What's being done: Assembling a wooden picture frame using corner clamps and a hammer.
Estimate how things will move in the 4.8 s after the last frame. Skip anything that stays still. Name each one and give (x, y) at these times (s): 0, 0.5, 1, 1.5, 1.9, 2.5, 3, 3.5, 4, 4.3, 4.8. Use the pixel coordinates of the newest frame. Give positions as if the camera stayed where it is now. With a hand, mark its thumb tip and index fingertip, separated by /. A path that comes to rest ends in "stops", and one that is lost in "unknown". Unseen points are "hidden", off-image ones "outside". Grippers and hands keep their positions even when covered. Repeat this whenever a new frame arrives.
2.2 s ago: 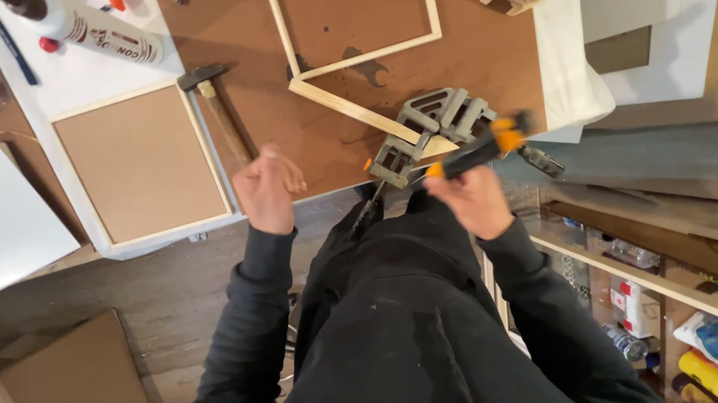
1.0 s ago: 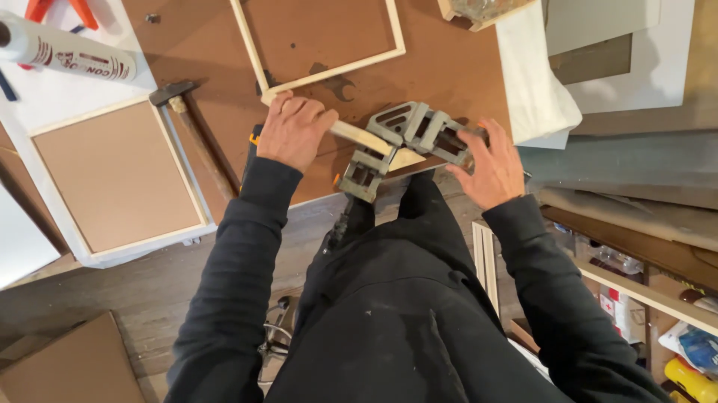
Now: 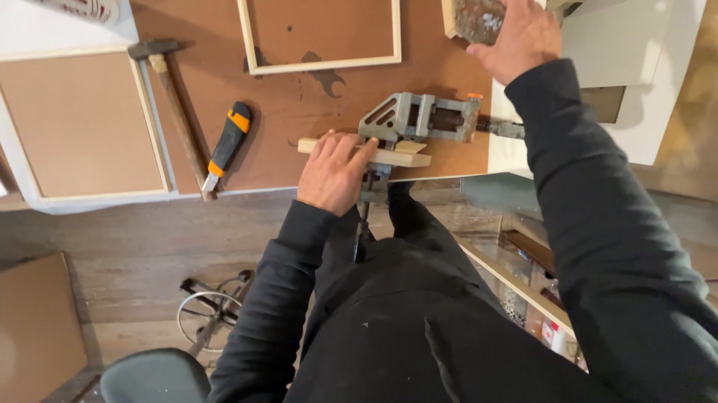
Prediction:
gray metal corner clamp: (406, 123) (406, 123) (406, 123) (397, 123) (404, 126) (407, 127) (414, 124) (418, 127) (418, 126) (418, 133) (419, 132)
short pale wood strip: (368, 153) (360, 151) (360, 151) (361, 156) (378, 154) (382, 159) (391, 157) (391, 159) (392, 155) (392, 162) (393, 160)
paint-stained triangular wood block: (477, 20) (384, 117) (384, 111) (375, 111) (383, 108) (386, 114) (390, 111) (394, 114) (395, 113) (397, 119) (397, 118)
left hand: (358, 167)/(375, 142) (330, 206)/(322, 199) (358, 219)/(341, 197) (365, 153)/(347, 106) (380, 158)/(363, 107) (384, 159)/(364, 109) (387, 160)/(373, 112) stops
right hand: (476, 44)/outside (409, 129)/(372, 82) (471, 101)/(481, 73) (495, 116)/(492, 96) (482, 163)/(503, 146) (409, 234)/(391, 238) (408, 227)/(400, 227) (401, 224)/(385, 229) (400, 225)/(381, 226) (397, 229)/(377, 226) (395, 229)/(374, 225)

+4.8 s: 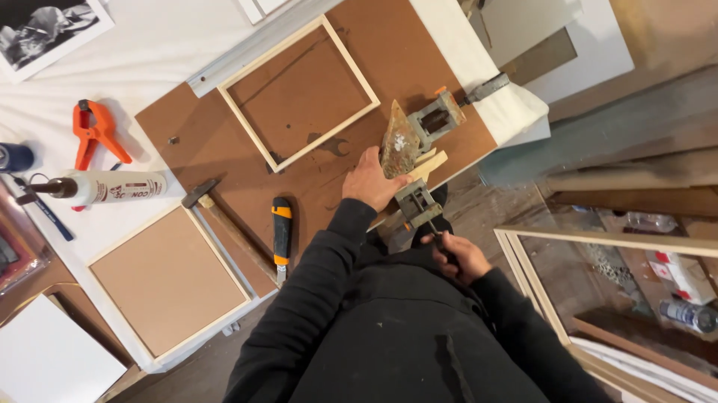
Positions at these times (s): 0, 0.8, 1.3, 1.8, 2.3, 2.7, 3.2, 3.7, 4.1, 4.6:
gray metal corner clamp: (421, 146) (417, 145) (417, 145) (416, 143) (417, 141) (416, 141) (414, 141) (413, 145) (385, 165) (278, 318)
short pale wood strip: (413, 176) (410, 173) (410, 171) (412, 166) (416, 166) (412, 165) (408, 165) (384, 175) (360, 198) (258, 396)
paint-stained triangular wood block: (398, 142) (395, 141) (396, 141) (395, 130) (396, 129) (394, 129) (393, 128) (392, 135) (374, 141) (267, 246)
left hand: (408, 178)/(377, 153) (408, 179)/(377, 153) (408, 175)/(375, 148) (412, 160)/(372, 135) (411, 157)/(373, 137) (410, 156)/(371, 133) (409, 154)/(370, 132) (339, 216)/(337, 222) (368, 280)/(370, 295) (382, 362)/(360, 342)
right hand: (447, 233)/(427, 240) (438, 237)/(436, 234) (442, 233)/(429, 237) (427, 237)/(419, 241) (427, 244)/(435, 236) (417, 238)/(430, 243) (416, 239)/(420, 246) (416, 223)/(410, 224) (397, 203)/(404, 217) (340, 309)/(347, 312)

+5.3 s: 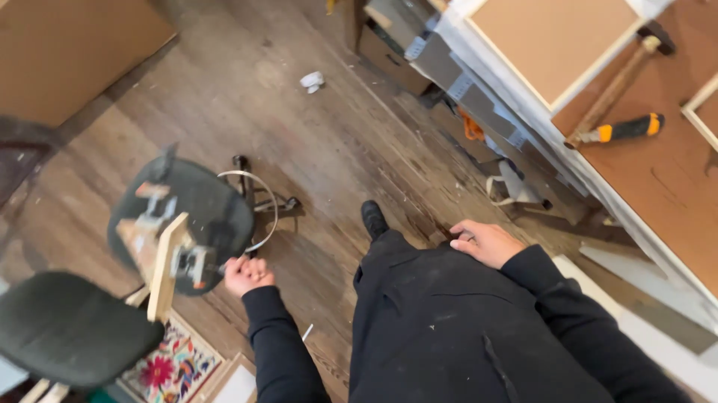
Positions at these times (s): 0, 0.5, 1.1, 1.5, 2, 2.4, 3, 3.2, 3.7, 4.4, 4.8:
gray metal corner clamp: (168, 235) (196, 269) (209, 218) (209, 218) (209, 218) (209, 218) hidden hidden hidden hidden hidden
short pale wood strip: (166, 269) (204, 292) (231, 277) (252, 264) (283, 246) hidden hidden hidden hidden hidden hidden
paint-stained triangular wood block: (140, 244) (179, 281) hidden hidden hidden hidden hidden hidden hidden hidden hidden
wooden frame with brown backing: (555, 34) (555, 34) (555, 34) (555, 34) (555, 34) (555, 34) (557, 27) outside outside (551, 12) (547, 16)
left hand: (241, 256)/(235, 263) (256, 280)/(261, 278) (295, 191)/(307, 198) (393, 210)/(397, 213) (409, 132)/(408, 131) (464, 3)/outside (477, 2)/outside outside outside outside outside
right hand: (455, 242)/(455, 229) (483, 246)/(486, 236) (589, 225)/(577, 243) outside/(684, 218) outside/(694, 225) (633, 137)/(620, 128) (575, 98)/(584, 95) (597, 29)/(629, 4) outside (563, 87)/(587, 79) (568, 82)/(581, 81)

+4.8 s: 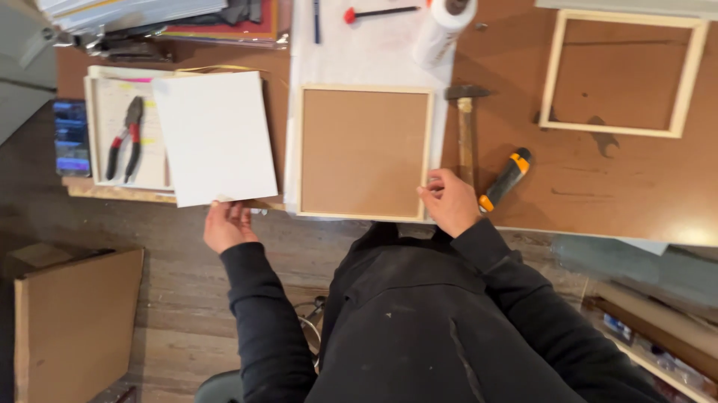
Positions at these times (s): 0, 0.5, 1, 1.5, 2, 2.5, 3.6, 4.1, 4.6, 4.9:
open light wooden frame: (623, 73) (623, 73) (654, 88) (664, 161) (637, 154) (637, 154) (637, 154) (639, 159) (642, 169) (643, 179)
white board with tan back: (217, 138) (205, 170) (291, 235) (557, 190) outside (717, 175) (683, 160) (676, 159) (675, 169) (670, 180)
left hand: (215, 204)/(219, 200) (213, 222)/(213, 213) (294, 236)/(292, 224) (474, 184)/(478, 165) (632, 179)/(643, 164) (593, 194)/(591, 174) (581, 184)/(579, 169) (582, 183)/(576, 165) (582, 180)/(575, 159) (582, 176)/(577, 164)
right hand: (422, 190)/(431, 176) (522, 196)/(525, 189) (656, 147)/(657, 141) (714, 216)/(702, 203) outside outside outside outside outside outside

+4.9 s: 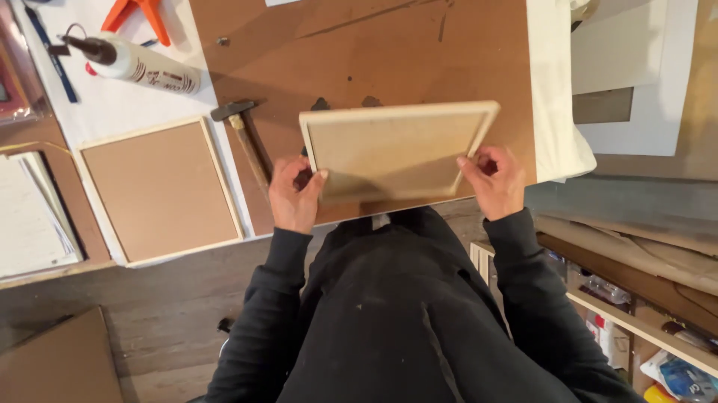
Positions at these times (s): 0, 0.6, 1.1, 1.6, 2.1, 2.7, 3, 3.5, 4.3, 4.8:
open light wooden frame: (395, 153) (409, 156) (417, 156) (422, 162) (414, 170) (414, 170) (422, 175) (422, 205) (414, 162) (421, 143)
white board with tan back: (393, 154) (409, 157) (416, 156) (423, 150) stops
left hand: (323, 174)/(315, 164) (320, 178)/(307, 155) (345, 171)/(344, 156) (336, 162)/(341, 155) (326, 134)/(323, 142) (314, 145)/(321, 147) (321, 151)/(338, 143) (321, 174)/(336, 163) (318, 137)/(327, 126) (346, 159)/(346, 143)
right hand: (465, 162)/(478, 163) (502, 153)/(516, 143) (488, 146)/(486, 135) (502, 143)/(495, 130) (494, 152)/(486, 137) (492, 152)/(482, 141) (512, 139)/(514, 121) (492, 146)/(484, 144) (499, 180)/(486, 171) (497, 171)/(487, 165)

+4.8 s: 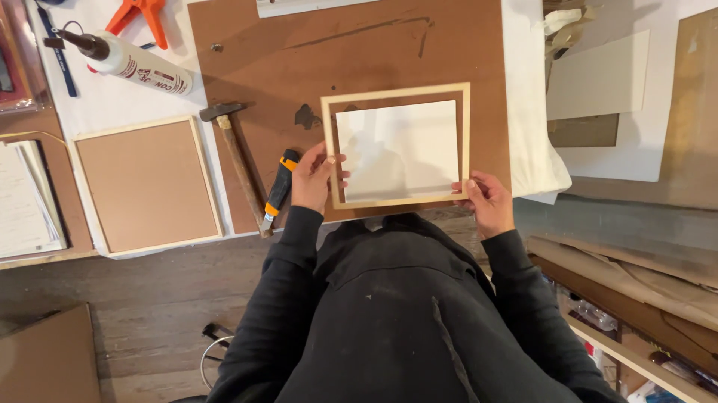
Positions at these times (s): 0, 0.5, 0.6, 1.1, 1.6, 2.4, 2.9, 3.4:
open light wooden frame: (397, 146) (266, 97) (232, 97) (341, 107) (372, 66) (354, 52) stops
white board with tan back: (398, 152) (398, 152) (398, 152) (398, 152) (398, 152) (389, 162) (379, 153) (379, 153)
left hand: (328, 158)/(330, 143) (206, 175)/(202, 154) (186, 187)/(182, 164) (263, 167)/(264, 148) (304, 94)/(307, 81) (337, 195)/(329, 180) (286, 203)/(290, 198) (102, 222)/(107, 218)
right hand: (474, 180)/(467, 174) (384, 156)/(397, 122) (357, 176)/(352, 145) (443, 160)/(413, 158) (441, 106)/(445, 92) (443, 164)/(450, 155) unknown

